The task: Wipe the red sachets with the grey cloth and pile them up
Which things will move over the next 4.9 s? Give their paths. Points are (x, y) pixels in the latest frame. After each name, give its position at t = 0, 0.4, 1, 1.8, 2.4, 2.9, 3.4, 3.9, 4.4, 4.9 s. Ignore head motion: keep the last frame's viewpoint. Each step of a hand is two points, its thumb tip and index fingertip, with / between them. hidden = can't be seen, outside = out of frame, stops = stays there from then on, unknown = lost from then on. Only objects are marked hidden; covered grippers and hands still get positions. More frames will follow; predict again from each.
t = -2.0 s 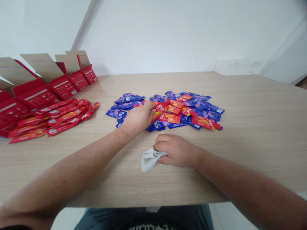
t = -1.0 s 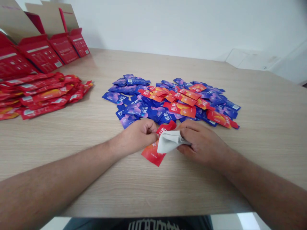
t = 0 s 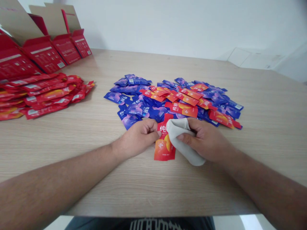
grey cloth: (182, 138) (168, 138) (162, 169) (162, 166) (170, 138) (164, 154) (164, 158) (168, 143) (167, 144) (164, 158)
red sachet: (166, 140) (168, 147) (165, 140) (165, 139) (165, 144) (164, 138) (164, 138) (164, 142) (164, 142) (164, 139)
left hand: (163, 134)/(157, 137) (169, 140)/(162, 141) (168, 137)/(160, 141) (166, 135)/(159, 138) stops
right hand: (177, 135)/(175, 128) (179, 141)/(172, 135) (174, 154)/(166, 150) (174, 154)/(167, 150) (177, 143)/(175, 141) (175, 149)/(170, 148) (176, 150)/(168, 148) (178, 145)/(174, 144) (176, 146)/(173, 144) (176, 150)/(170, 149)

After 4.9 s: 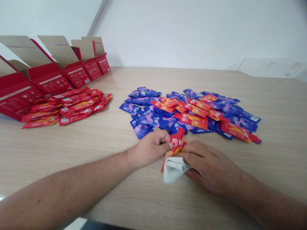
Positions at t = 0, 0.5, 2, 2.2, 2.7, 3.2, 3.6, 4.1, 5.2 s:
grey cloth: (175, 169) (178, 160) (175, 166) (181, 150) (178, 156) (176, 165) (176, 164) (179, 157) (183, 144)
red sachet: (175, 149) (175, 151) (175, 150) (175, 156) (174, 154) (175, 149) (175, 149) (175, 153) (176, 154)
right hand: (187, 162)/(181, 160) (188, 158)/(184, 157) (187, 161)/(184, 160) (188, 156)/(188, 154) (188, 158)/(186, 156) (188, 161)/(184, 159) (189, 160)/(185, 159) (191, 157)/(187, 157) (190, 149)/(190, 148)

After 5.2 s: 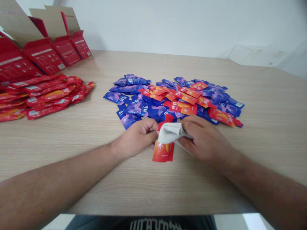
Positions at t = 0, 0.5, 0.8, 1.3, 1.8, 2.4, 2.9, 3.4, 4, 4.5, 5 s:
grey cloth: (171, 132) (169, 136) (162, 154) (174, 125) (161, 141) (156, 164) (165, 143) (194, 118) (179, 146) (183, 139) (182, 139)
red sachet: (164, 142) (165, 145) (163, 139) (165, 150) (164, 135) (164, 131) (164, 127) (161, 122) (156, 143) (163, 132) (164, 134)
left hand: (163, 134)/(158, 136) (164, 136)/(158, 139) (164, 135)/(157, 139) (166, 143)/(163, 142) (163, 131)/(157, 133) (162, 129)/(155, 132) (163, 128)/(155, 129) (156, 120)/(150, 118) (172, 134)/(161, 131) (161, 129)/(165, 130) (160, 129)/(156, 133)
right hand: (178, 137)/(178, 135) (177, 139)/(176, 137) (174, 146)/(173, 145) (177, 132)/(182, 132) (170, 145)/(169, 143) (169, 152)/(166, 152) (175, 143)/(174, 142) (189, 111)/(186, 107) (181, 139)/(168, 134) (182, 133)/(175, 128) (181, 132)/(173, 128)

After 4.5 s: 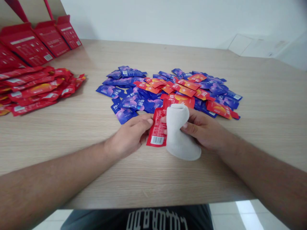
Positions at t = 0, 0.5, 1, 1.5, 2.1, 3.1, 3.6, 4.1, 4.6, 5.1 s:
grey cloth: (179, 133) (179, 133) (160, 129) (158, 152) (170, 118) (157, 148) (159, 144) (164, 130) (170, 118) (171, 118)
red sachet: (159, 127) (160, 129) (160, 132) (161, 129) (161, 133) (161, 127) (161, 126) (160, 128) (161, 131) (160, 132)
left hand: (157, 123)/(162, 124) (157, 123)/(152, 127) (161, 128)/(154, 129) (161, 128)/(154, 130) (160, 126)/(154, 129) (159, 123)/(153, 127) stops
right hand: (178, 127)/(171, 122) (177, 126)/(170, 122) (170, 134)/(171, 131) (170, 141)/(169, 139) (173, 128)/(175, 125) (169, 140)/(169, 138) (170, 139)/(170, 136) (172, 133)/(173, 131) (174, 127)/(177, 124) (174, 126)/(178, 124)

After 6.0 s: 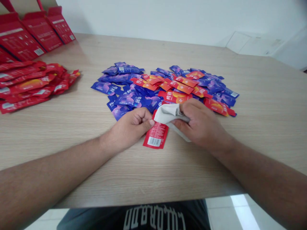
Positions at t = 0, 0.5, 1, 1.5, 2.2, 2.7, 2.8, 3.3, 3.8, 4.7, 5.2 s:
grey cloth: (168, 114) (165, 119) (160, 131) (157, 140) (168, 117) (167, 118) (160, 134) (158, 142) (159, 142) (158, 139) (158, 145)
red sachet: (157, 130) (156, 129) (157, 126) (158, 124) (157, 129) (157, 129) (157, 126) stops
right hand: (171, 123)/(176, 121) (170, 127)/(175, 125) (168, 133)/(171, 131) (168, 137)/(170, 135) (171, 124)/(176, 122) (171, 125)/(177, 124) (169, 134)/(173, 132) (169, 137)/(170, 135) stops

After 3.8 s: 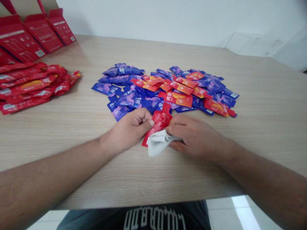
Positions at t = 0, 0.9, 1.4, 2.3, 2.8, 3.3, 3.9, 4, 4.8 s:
grey cloth: (159, 142) (158, 140) (158, 145) (165, 138) (165, 139) (165, 138) (160, 139) stops
red sachet: (158, 125) (158, 124) (158, 124) (128, 103) (1, 59) (3, 65) (6, 72) (6, 72) hidden
left hand: (156, 122)/(151, 126) (156, 121)/(151, 126) (156, 121)/(151, 125) (133, 100)/(127, 104) (3, 61)/(6, 64) unknown
right hand: (169, 138)/(171, 136) (169, 138)/(172, 136) (169, 140)/(171, 138) (173, 138)/(175, 138) (172, 140)/(173, 139) (172, 140)/(174, 139) (169, 141)/(168, 139) (168, 141)/(167, 138) (166, 141)/(164, 138)

